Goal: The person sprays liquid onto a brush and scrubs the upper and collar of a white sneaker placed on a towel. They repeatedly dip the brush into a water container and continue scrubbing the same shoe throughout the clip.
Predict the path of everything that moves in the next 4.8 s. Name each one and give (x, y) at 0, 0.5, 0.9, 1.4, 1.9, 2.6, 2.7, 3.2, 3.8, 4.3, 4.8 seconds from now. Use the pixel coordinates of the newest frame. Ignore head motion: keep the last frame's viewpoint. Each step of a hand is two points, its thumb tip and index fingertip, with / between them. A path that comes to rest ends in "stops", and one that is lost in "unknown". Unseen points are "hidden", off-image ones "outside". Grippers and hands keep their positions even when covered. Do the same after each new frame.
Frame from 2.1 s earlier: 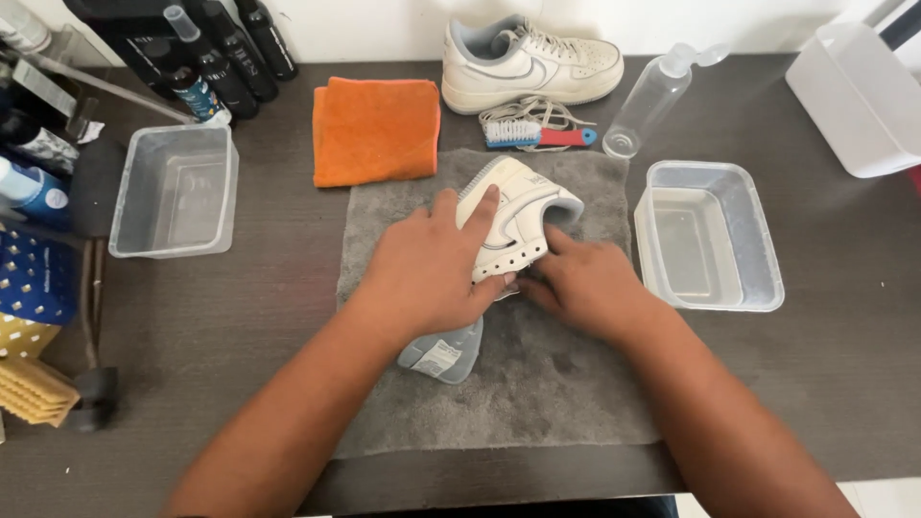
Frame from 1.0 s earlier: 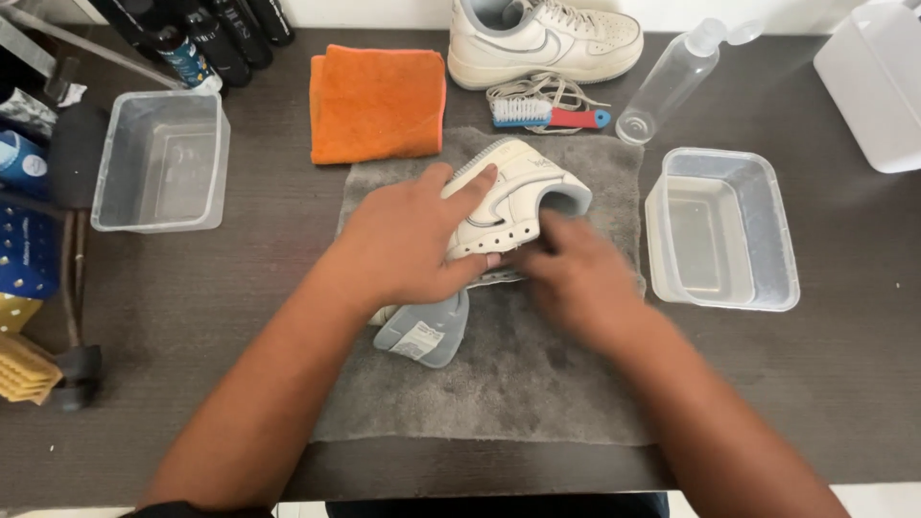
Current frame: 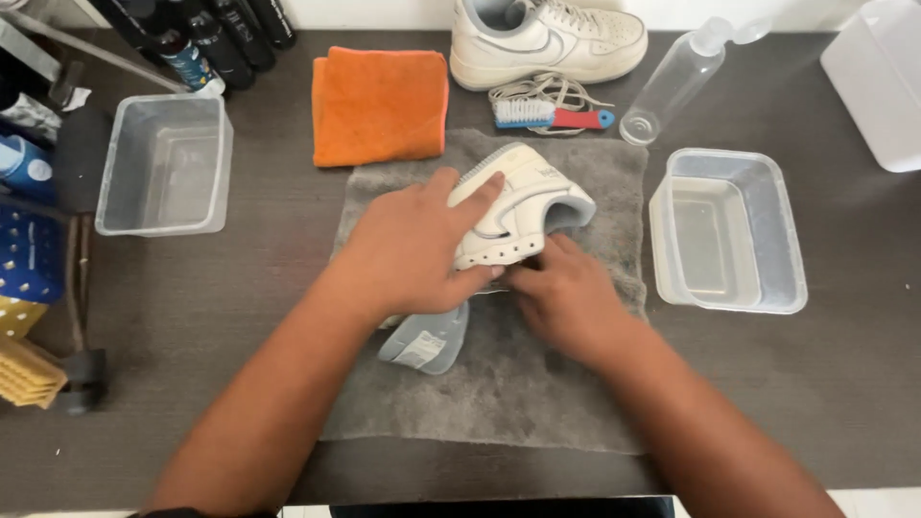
brown wooden brush: (527, 265) (540, 258) (538, 260) (534, 264) (531, 268) (521, 271) (522, 280) (515, 276) (539, 283) (551, 268) (508, 290)
right hand: (521, 286)/(508, 280) (562, 263)/(546, 252) (527, 286)/(519, 274) (553, 273)/(542, 266) (524, 298)/(507, 284) (508, 298)/(494, 289) (538, 292)/(521, 279) (505, 307)/(495, 287) (537, 302)/(533, 253) (541, 294)/(537, 245) (512, 324)/(498, 292)

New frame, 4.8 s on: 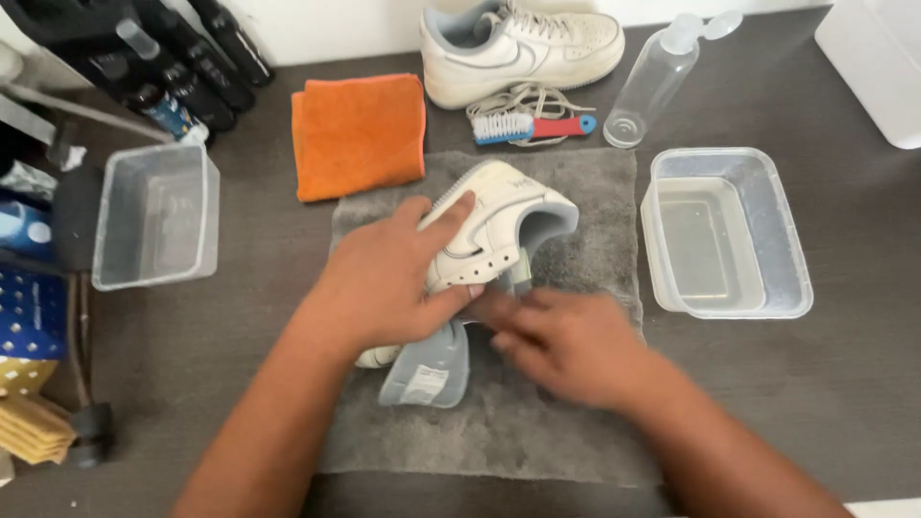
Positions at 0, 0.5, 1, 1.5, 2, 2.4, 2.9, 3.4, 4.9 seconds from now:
brown wooden brush: (497, 308) (530, 270) (503, 301) (511, 294) (521, 284) (540, 250) (486, 307) (537, 266) (547, 250)
right hand: (503, 343)/(487, 311) (520, 301)/(524, 240) (497, 338)/(509, 327) (502, 339)/(506, 320) (517, 319)/(523, 292) (536, 293)/(533, 253) (487, 344)/(488, 319) (523, 303)/(521, 263) (544, 293)/(536, 262)

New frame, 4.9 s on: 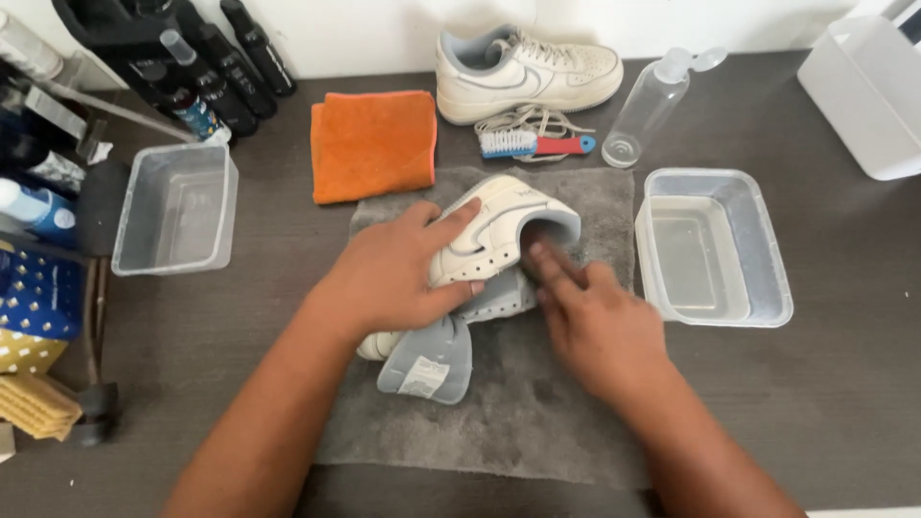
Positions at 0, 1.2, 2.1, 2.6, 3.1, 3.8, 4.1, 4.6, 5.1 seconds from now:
brown wooden brush: (550, 256) (508, 323) (576, 294) (575, 310) (587, 318) (723, 243) (706, 245) (696, 247) (696, 244)
left hand: (472, 289)/(479, 204) (479, 291)/(480, 204) (490, 298)/(452, 179) (470, 276)/(449, 194) (463, 271)/(446, 198) (471, 286)/(444, 213) stops
right hand: (545, 296)/(538, 267) (512, 345)/(497, 293) (594, 329)/(602, 275) (592, 340)/(602, 289) (606, 354)/(615, 299) (724, 265)/(756, 235) (699, 263)/(739, 251) (697, 271)/(728, 248) (705, 270)/(738, 249)

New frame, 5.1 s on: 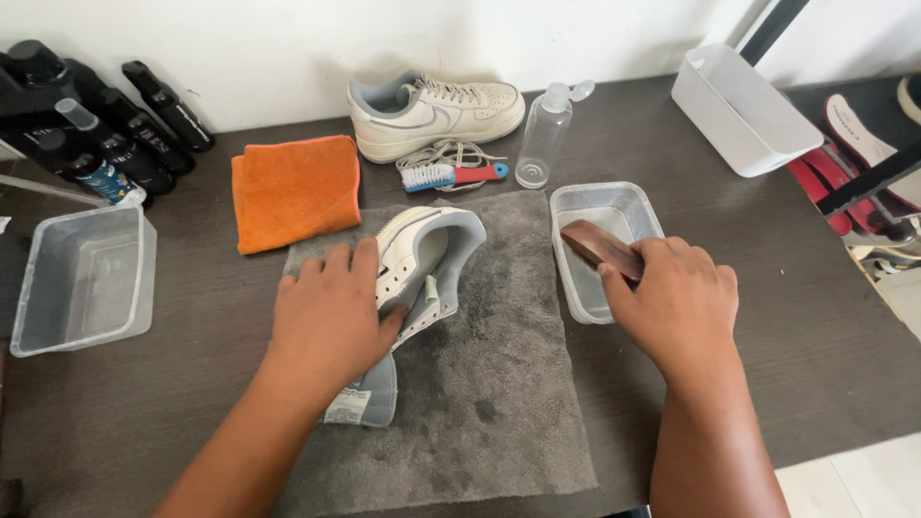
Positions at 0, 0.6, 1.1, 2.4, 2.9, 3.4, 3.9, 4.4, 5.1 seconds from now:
brown wooden brush: (603, 250) (619, 222) (618, 244) (623, 245) (622, 239) stops
right hand: (612, 273)/(639, 250) (643, 239)/(657, 212) (639, 260)/(645, 232) (641, 258)/(652, 237) (642, 252)/(650, 233) (641, 253)/(646, 233) stops

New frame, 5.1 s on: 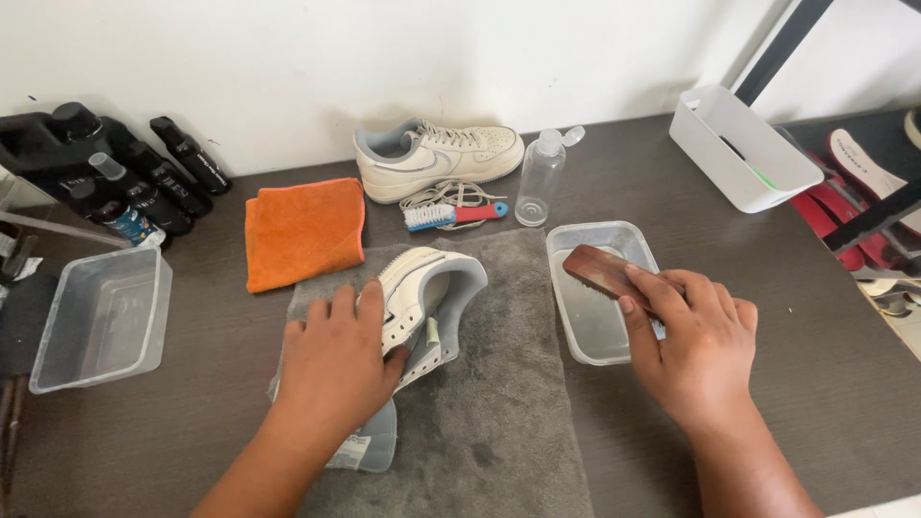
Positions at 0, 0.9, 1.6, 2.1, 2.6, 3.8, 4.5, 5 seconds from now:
brown wooden brush: (613, 278) (612, 280) (612, 280) (612, 280) (611, 281) (613, 281) (618, 279) (554, 314)
left hand: (403, 354)/(370, 288) (404, 353)/(369, 289) (404, 354)/(369, 288) (403, 353)/(370, 288) (403, 353)/(370, 288) (404, 353)/(371, 287) (408, 362)/(381, 281) (419, 354)/(388, 282)
right hand: (634, 296)/(635, 272) (631, 296)/(635, 271) (633, 296)/(636, 273) (632, 296)/(637, 271) (632, 296)/(637, 272) (635, 297)/(638, 272) (644, 294)/(645, 273) (576, 346)/(584, 310)

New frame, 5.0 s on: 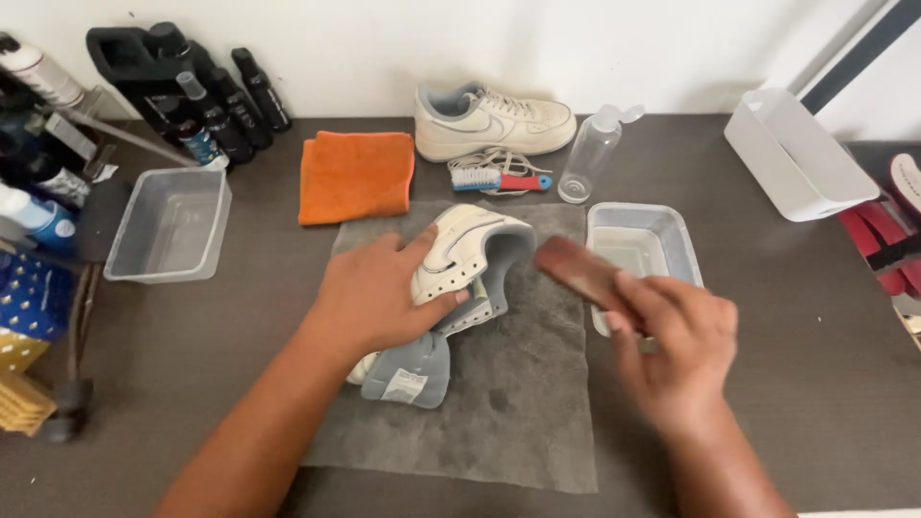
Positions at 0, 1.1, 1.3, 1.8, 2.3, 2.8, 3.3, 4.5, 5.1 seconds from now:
white sneaker without laces: (439, 279) (440, 303) (430, 299) (420, 299) stops
brown wooden brush: (590, 279) (501, 329) (482, 332) (489, 320) (487, 317) (491, 307) (460, 347) (495, 306) (498, 302)
left hand: (456, 298)/(434, 230) (458, 334)/(438, 255) (448, 330)/(432, 252) (433, 337)/(426, 259) (433, 339)/(426, 256) (433, 340)/(426, 259) (431, 340)/(427, 256) (429, 343)/(429, 254) (430, 347)/(429, 258)
right hand: (606, 312)/(619, 279) (499, 345)/(499, 318) (486, 353)/(485, 322) (485, 350)/(483, 308) (473, 358)/(474, 323) (487, 338)/(489, 301) (460, 378)/(471, 358) (490, 332)/(489, 294) (492, 329)/(493, 300)

